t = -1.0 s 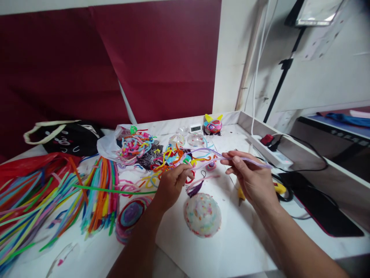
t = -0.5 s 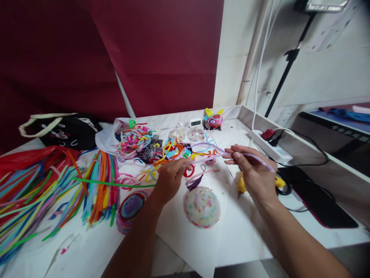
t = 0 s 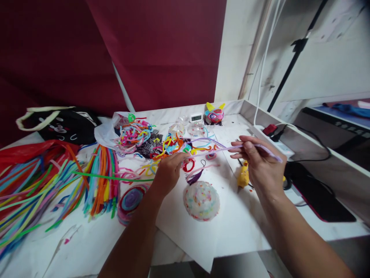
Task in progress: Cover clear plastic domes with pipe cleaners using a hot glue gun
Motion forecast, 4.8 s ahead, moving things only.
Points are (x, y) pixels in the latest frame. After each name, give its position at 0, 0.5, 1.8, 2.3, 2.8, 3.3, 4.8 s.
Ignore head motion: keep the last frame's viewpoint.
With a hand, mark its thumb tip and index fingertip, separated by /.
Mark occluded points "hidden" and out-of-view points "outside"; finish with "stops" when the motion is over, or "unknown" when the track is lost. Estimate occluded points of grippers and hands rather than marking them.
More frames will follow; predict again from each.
lavender pipe cleaner: (231, 148) (234, 147) (208, 141) stops
short curled red pipe cleaner: (188, 164) (188, 164) (188, 164) (188, 164) (188, 164) (181, 153) (186, 139)
left hand: (183, 160)/(191, 157) (180, 160)/(191, 157) (174, 157)/(182, 149) (176, 159)/(182, 154) (189, 169)/(187, 166) (175, 153)/(177, 158) (174, 155)/(175, 155)
right hand: (246, 142)/(241, 138) (249, 139)/(246, 136) (229, 160)/(219, 159) (224, 164)/(213, 161) (216, 167)/(210, 166) (213, 164)/(210, 166) (186, 142)/(195, 144)

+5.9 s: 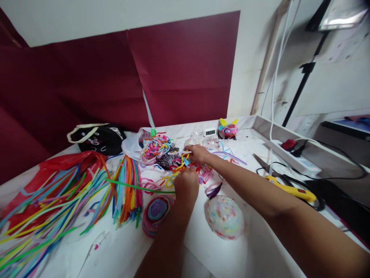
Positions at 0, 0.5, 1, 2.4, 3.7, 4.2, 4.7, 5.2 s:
short curled red pipe cleaner: (195, 156) (195, 152) (197, 156) (198, 161) (210, 169) (208, 169) (197, 171) (197, 171)
left hand: (194, 173)/(192, 175) (188, 175)/(192, 174) (193, 161)/(194, 159) (202, 163)/(198, 165) (211, 172)/(214, 168) (209, 172)/(210, 167) (215, 179)/(219, 172) (220, 183)/(224, 178)
right hand: (186, 156)/(186, 151) (191, 149)/(191, 148) (199, 157)/(198, 154) (202, 146)/(201, 146) (217, 170)/(214, 173) (209, 162)/(206, 161) (226, 176)/(220, 180) (230, 233)/(231, 242)

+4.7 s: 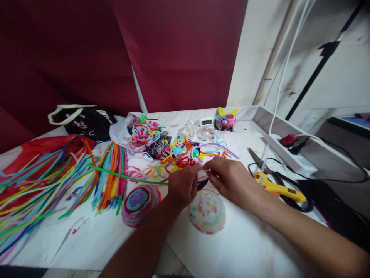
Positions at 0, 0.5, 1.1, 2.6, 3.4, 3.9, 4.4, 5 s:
long green pipe cleaner: (128, 178) (128, 178) (128, 178) (128, 178) (116, 189) (112, 194) stops
left hand: (197, 174)/(203, 168) (201, 180)/(207, 174) (192, 176)/(199, 170) (107, 170)/(105, 167) (94, 171)/(97, 168) (84, 196)/(86, 193) (92, 195)/(93, 195) (92, 196)/(93, 196)
right hand: (211, 172)/(204, 175) (203, 235)/(203, 243) (194, 265)/(198, 273) (195, 266)/(198, 267) (198, 261)/(199, 265) (196, 261)/(197, 262) (195, 264)/(198, 266) (194, 263)/(198, 267)

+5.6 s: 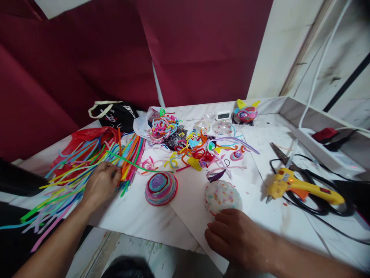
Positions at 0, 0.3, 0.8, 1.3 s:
left hand: (120, 171)/(121, 172) (117, 169)/(117, 172) (119, 183)/(117, 187) (117, 189)/(117, 188)

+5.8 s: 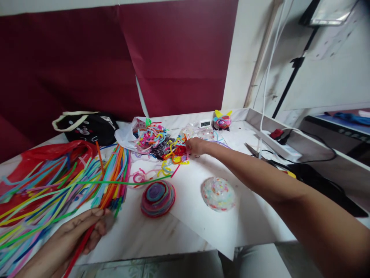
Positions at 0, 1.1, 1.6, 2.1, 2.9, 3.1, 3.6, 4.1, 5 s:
long red pipe cleaner: (87, 236) (113, 223) (163, 221) (231, 219) (247, 212) (258, 207) (272, 210) (271, 209) (257, 205)
dome covered in striped pipe cleaners: (158, 198) (158, 198) (158, 198) (158, 198) (153, 197) (164, 197) (159, 195) (159, 195) (156, 181)
clear dome with colored fuzz specks: (218, 193) (218, 193) (218, 193) (218, 193) (218, 193) (218, 193) (222, 192) (213, 179) (211, 180)
left hand: (105, 215)/(107, 216) (111, 199)/(113, 192) (105, 196)/(107, 187) unknown
right hand: (186, 154)/(186, 150) (119, 274)/(126, 264) unknown

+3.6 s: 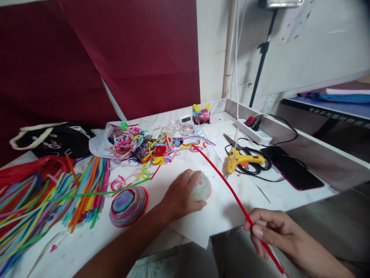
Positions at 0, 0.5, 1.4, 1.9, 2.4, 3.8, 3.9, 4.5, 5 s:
long red pipe cleaner: (237, 198) (238, 197) (227, 195) (224, 198) (219, 198) (163, 138) (153, 122) (158, 125) (171, 128)
dome covered in striped pipe cleaners: (128, 205) (128, 205) (130, 188) (122, 184) stops
clear dome with colored fuzz specks: (200, 187) (191, 176) stops
left hand: (202, 205)/(201, 173) (187, 192)/(183, 161) (138, 197)/(131, 173) (152, 189)/(153, 177) (162, 169)/(163, 168) (151, 164)/(157, 170) (150, 163)/(157, 169) (153, 165)/(160, 170) (155, 166)/(161, 174)
right hand: (248, 226)/(244, 236) (249, 222)/(244, 232) (242, 230)/(237, 239) (239, 234)/(234, 242) (237, 240)/(236, 252) (227, 140)/(224, 149) (212, 146)/(212, 150) (194, 151)/(195, 148) (193, 151)/(194, 148)

